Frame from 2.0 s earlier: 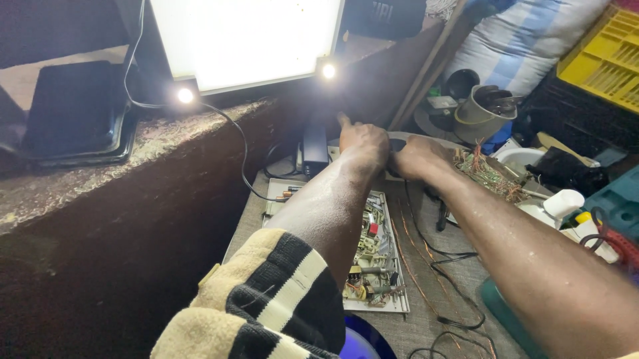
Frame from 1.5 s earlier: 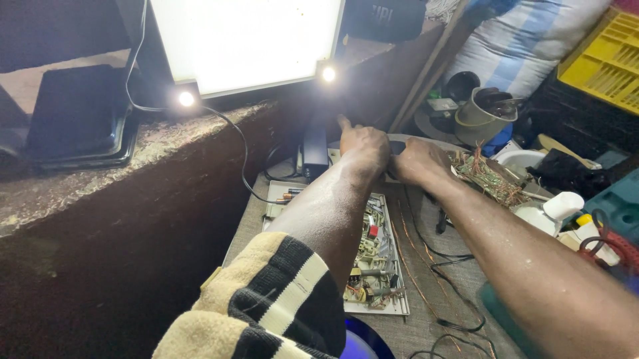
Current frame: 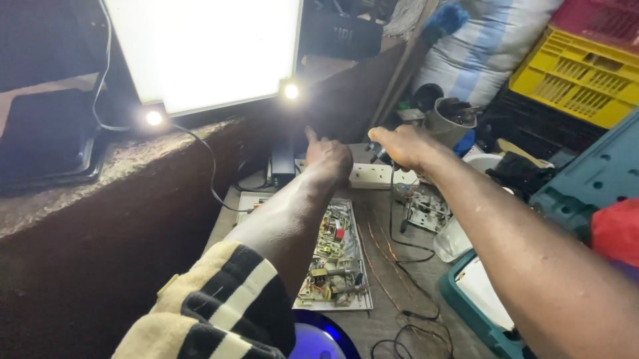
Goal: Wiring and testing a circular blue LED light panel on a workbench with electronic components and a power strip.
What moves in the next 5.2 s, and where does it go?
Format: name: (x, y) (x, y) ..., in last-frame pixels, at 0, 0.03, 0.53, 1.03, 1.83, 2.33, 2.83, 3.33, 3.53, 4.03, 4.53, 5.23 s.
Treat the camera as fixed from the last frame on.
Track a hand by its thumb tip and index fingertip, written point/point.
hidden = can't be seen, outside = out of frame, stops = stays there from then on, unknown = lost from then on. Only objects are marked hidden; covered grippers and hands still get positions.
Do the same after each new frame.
black power adapter plug: (382, 152) (383, 154) (357, 160) (339, 162) (335, 167) (334, 163) (333, 175) stops
round blue LED light panel: (318, 345) (318, 345) (318, 345) (318, 345) (318, 345) (318, 345) outside outside outside outside stops
left hand: (343, 174)/(337, 165) (342, 174)/(336, 165) (240, 246)/(259, 237) (210, 354)/(220, 329) outside/(225, 332) (202, 354)/(221, 333) (231, 358)/outside outside/(239, 347) outside/(230, 346) outside/(294, 355) outside/(300, 349) outside/(294, 345)
right hand: (369, 131)/(390, 146) (373, 132)/(392, 147) (339, 142)/(362, 139) (320, 146)/(341, 139) (317, 151)/(339, 146) (313, 152)/(337, 142) (337, 320)/(349, 323) (351, 340)/(346, 323) (373, 329)/(359, 311) (387, 329)/(361, 312) stops

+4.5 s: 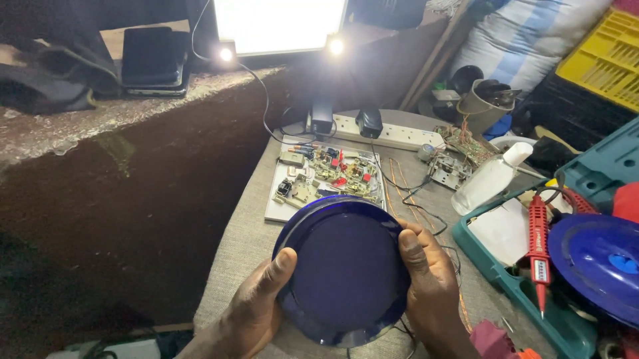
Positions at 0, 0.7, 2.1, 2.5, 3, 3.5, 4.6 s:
round blue LED light panel: (342, 271) (339, 272) (332, 270) (324, 257) (325, 255) (327, 254) (382, 226)
left hand: (287, 250)/(335, 239) (285, 254)/(329, 240) (264, 233)/(310, 222) (252, 220)/(308, 215) (247, 224)/(308, 224) (248, 226)/(307, 224) (333, 173)/(379, 215)
right hand: (406, 234)/(388, 225) (407, 235)/(385, 226) (418, 229)/(380, 215) (402, 234)/(375, 215) (394, 234)/(372, 223) (394, 232)/(367, 225) (425, 223)/(409, 243)

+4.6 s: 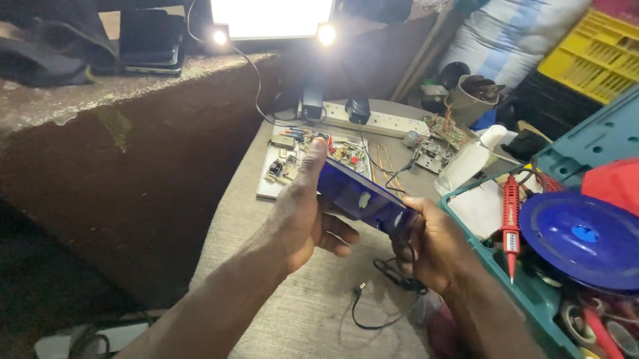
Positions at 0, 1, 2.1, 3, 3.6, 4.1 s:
round blue LED light panel: (365, 199) (365, 198) (364, 196) (449, 176) (510, 184) (479, 180)
left hand: (318, 142)/(362, 186) (311, 149)/(362, 200) (316, 149)/(355, 191) (399, 159)/(391, 119) (490, 187)/(495, 140) (462, 189)/(465, 148)
right hand: (406, 198)/(391, 216) (403, 195)/(418, 237) (405, 198)/(406, 229) (509, 177)/(501, 206) (564, 182)/(574, 221) (539, 177)/(505, 194)

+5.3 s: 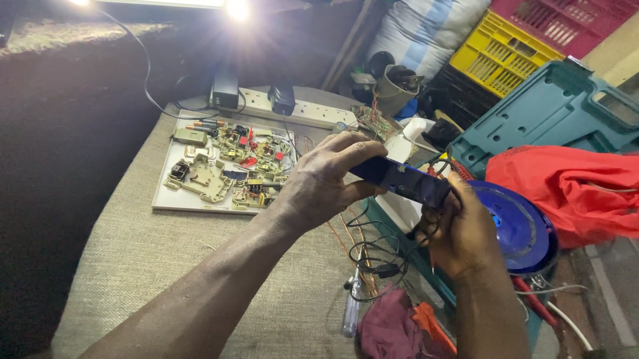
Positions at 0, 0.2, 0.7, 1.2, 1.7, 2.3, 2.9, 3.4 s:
round blue LED light panel: (401, 181) (401, 181) (401, 181) (401, 182) (402, 182) (424, 179) (534, 208) (383, 204)
left hand: (385, 188)/(390, 147) (386, 188)/(390, 148) (384, 190)/(391, 148) (385, 190)/(390, 148) (385, 191)/(391, 149) (385, 187)/(389, 141) (397, 247)/(393, 243) (326, 161)/(315, 166)
right hand: (454, 170)/(429, 199) (455, 170)/(429, 199) (454, 170)/(429, 199) (454, 170)/(430, 198) (455, 168)/(429, 196) (470, 182)/(471, 188) (588, 215)/(586, 209) (432, 201)/(422, 189)

